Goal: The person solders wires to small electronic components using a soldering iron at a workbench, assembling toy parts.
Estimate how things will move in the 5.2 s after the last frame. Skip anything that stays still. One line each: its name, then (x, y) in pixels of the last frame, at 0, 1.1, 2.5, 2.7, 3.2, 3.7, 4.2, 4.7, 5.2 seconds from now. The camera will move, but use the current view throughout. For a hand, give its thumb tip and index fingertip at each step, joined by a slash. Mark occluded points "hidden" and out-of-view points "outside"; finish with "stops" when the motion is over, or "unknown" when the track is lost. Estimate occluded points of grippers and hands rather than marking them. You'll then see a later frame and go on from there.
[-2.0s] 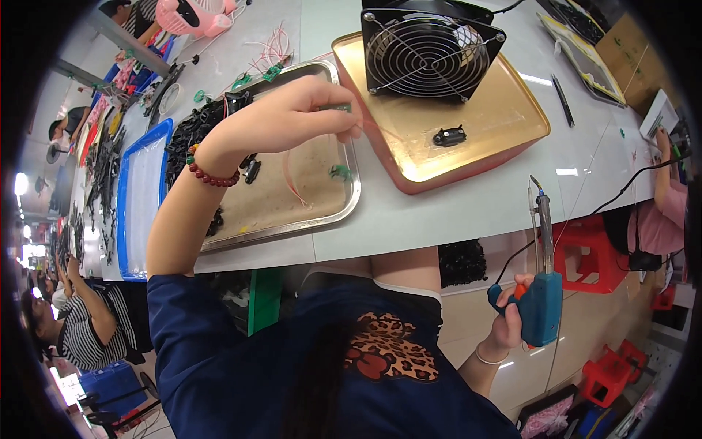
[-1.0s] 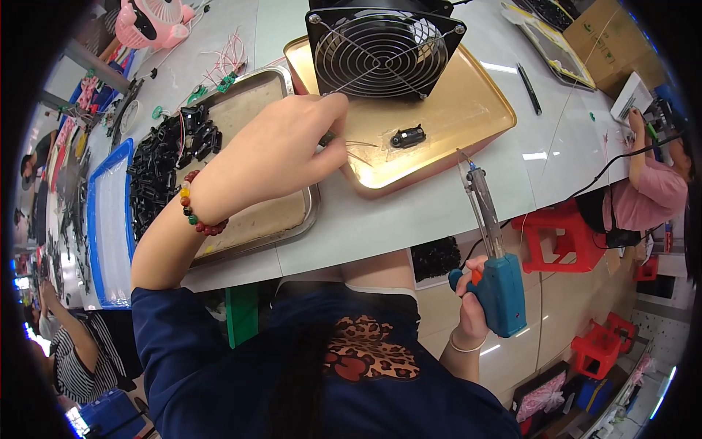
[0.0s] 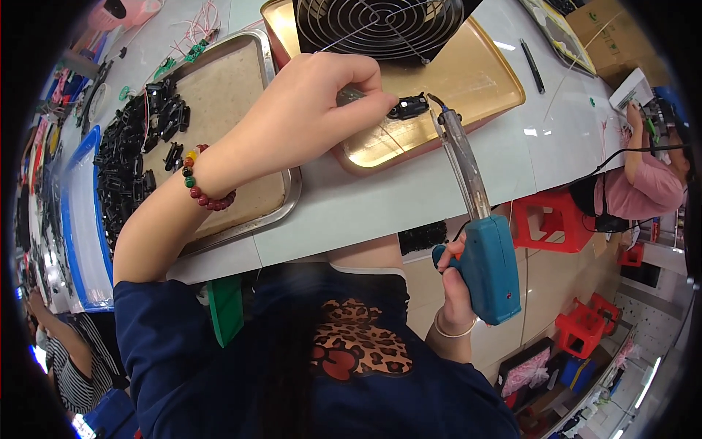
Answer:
green circuit board with wires: (350, 95) (354, 96) (355, 93) (356, 92) (358, 93) (355, 87) stops
left hand: (384, 103)/(354, 112) (387, 103)/(355, 114) (392, 104)/(357, 114) (392, 105)/(357, 114) (391, 105)/(353, 112) (393, 102)/(351, 114) (395, 102)/(356, 112) stops
right hand: (447, 268)/(455, 244) (441, 267)/(455, 241) (452, 272)/(470, 225) stops

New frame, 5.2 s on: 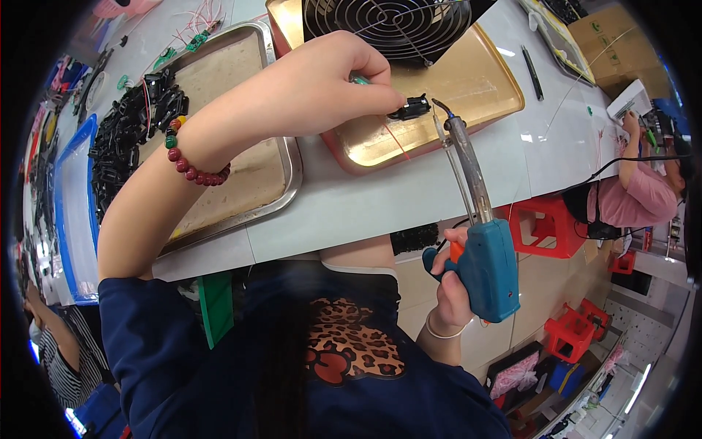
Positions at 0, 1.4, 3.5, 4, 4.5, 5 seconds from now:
teal soldering gun: (490, 262) (478, 259) (486, 263) (493, 269) (500, 275) (504, 272)
green circuit board with wires: (359, 79) hidden hidden hidden (363, 96) (191, 15)
small black plastic component: (410, 108) (410, 108) (410, 108) (410, 108) (410, 108) (285, 51)
left hand: (401, 99)/(359, 109) (365, 97)/(367, 87) (369, 97)/(363, 88) (368, 97)/(363, 87) (384, 110)/(368, 67) (229, 26)/(220, 11)
right hand: (448, 273)/(468, 225) (447, 269)/(456, 240) (440, 274)/(463, 228) unknown

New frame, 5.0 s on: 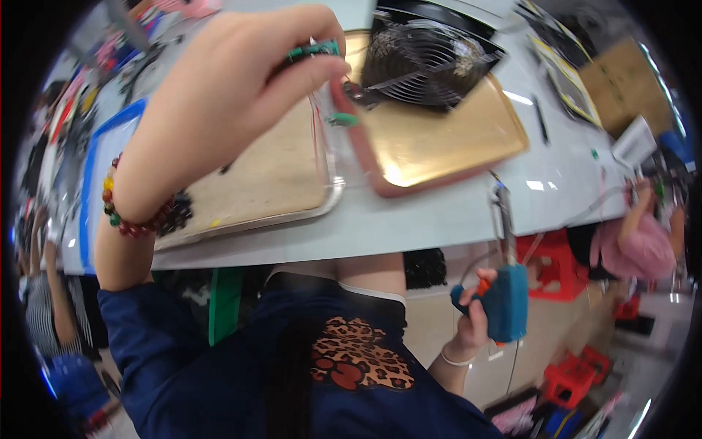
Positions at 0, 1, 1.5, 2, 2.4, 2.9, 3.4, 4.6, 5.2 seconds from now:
teal soldering gun: (506, 296) (510, 279) (511, 280) (508, 285) (512, 285) (512, 296) (526, 280) (509, 286) (514, 315)
green circuit board with wires: (314, 50) (76, 173) (93, 220) (97, 234) (97, 234) (97, 234) (97, 234) hidden (338, 64)
small black plastic component: (356, 92) (101, 167) (102, 187) (96, 197) (96, 197) (96, 197) (96, 197) (93, 173) (407, 122)
small black plastic component: (229, 161) (229, 161) (229, 161) (215, 166) (236, 170) (395, 146) (225, 170) (236, 164) (236, 164)
left hand: (326, 64)/(317, 49) (82, 163)/(84, 161) (102, 213)/(100, 218) (222, 175)/(215, 160) (244, 172)/(238, 164) (391, 154)/(385, 139) (234, 170)/(226, 162) (80, 168)/(81, 167) (380, 79)/(373, 85)
right hand: (474, 303)/(493, 271) (477, 290)/(489, 253) (479, 289)/(492, 252) (475, 294)/(488, 258) (481, 293)/(494, 260) (482, 301)/(503, 269) (494, 288)/(508, 255) (471, 291)/(490, 256) (481, 315)/(503, 282)

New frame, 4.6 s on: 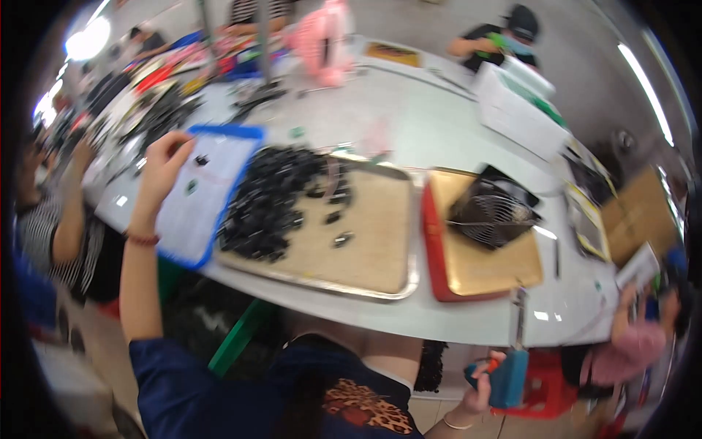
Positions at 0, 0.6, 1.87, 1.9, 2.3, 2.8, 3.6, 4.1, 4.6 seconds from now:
teal soldering gun: (510, 374) (511, 396) (512, 394) (511, 395) (511, 394) (494, 392) (502, 395) (498, 383) (498, 378)
green circuit board with wires: hidden (473, 216) (452, 260) (451, 262) (457, 266) (461, 269) (452, 258) (441, 260) (451, 242)
small black plastic component: (202, 160) (485, 253) (468, 271) stops
left hand: (191, 145)/(191, 145) (483, 227)/(475, 228) (457, 267)/(454, 261) (457, 268)/(454, 261) (462, 273)/(458, 265) (460, 274)/(453, 266) (455, 273)/(446, 262) (432, 270)/(437, 266) (457, 257)/(449, 253)
right hand: (481, 376)/(499, 353) (486, 394)/(506, 372) (487, 393)/(506, 371) (487, 393)/(505, 372) (487, 393)/(505, 372) (476, 387)/(489, 375) (479, 394)/(495, 373) (469, 384)/(488, 358) (468, 378)/(488, 353)

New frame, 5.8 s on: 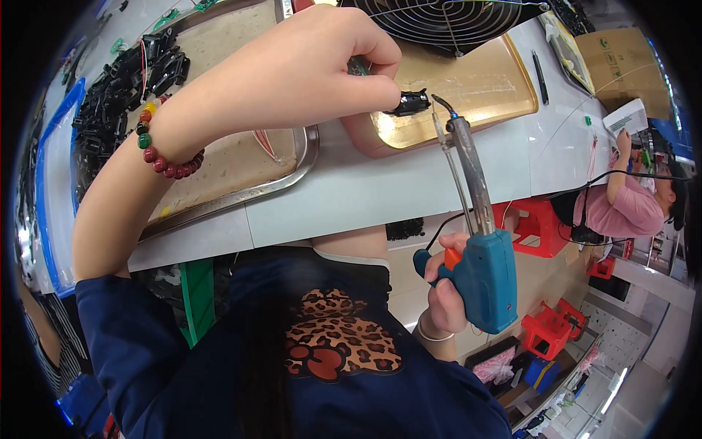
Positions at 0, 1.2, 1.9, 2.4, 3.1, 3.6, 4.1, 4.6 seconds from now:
teal soldering gun: (488, 273) (503, 273) (513, 261) (531, 278) (485, 376) (519, 344) (524, 337) (525, 333)
green circuit board with wires: (359, 67) (396, 31) hidden hidden hidden hidden hidden hidden
left hand: (398, 85)/(358, 90) (365, 56)/(367, 24) (57, 200)/(61, 210) (63, 226)/(53, 221) (424, 154)/(447, 129) (440, 136)/(466, 118) (445, 141)/(462, 122) (492, 196)/(493, 190)
right hand: (441, 282)/(457, 232) (462, 279)/(480, 235) (468, 263)/(489, 226) (509, 270)/(538, 256) (482, 367)/(491, 360) (515, 344)/(516, 331) (520, 338)/(521, 324) (520, 335)/(522, 320)

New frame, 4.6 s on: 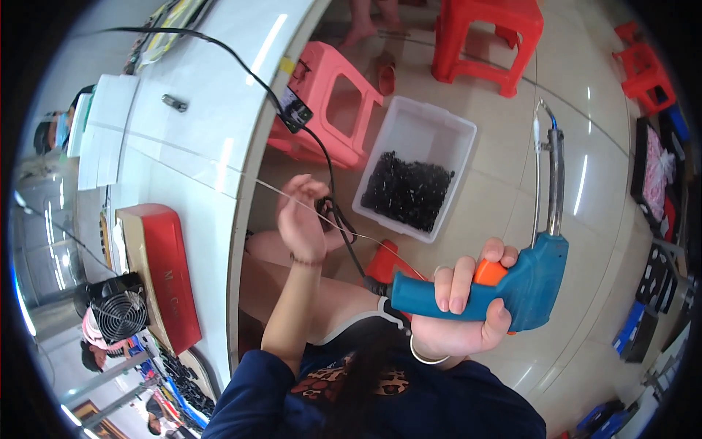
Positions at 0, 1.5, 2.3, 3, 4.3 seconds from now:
teal soldering gun: (532, 281) (521, 425) (518, 405) outside (207, 377)
left hand: (291, 200)/(305, 175) (223, 191)/(200, 164) (269, 125)/(291, 132) (394, 175)/(363, 159) (279, 370)/(288, 358)
right hand: (503, 310)/(510, 258) (478, 434)/(513, 386) (470, 410)/(495, 360) outside/(431, 425) (227, 369)/(198, 343)

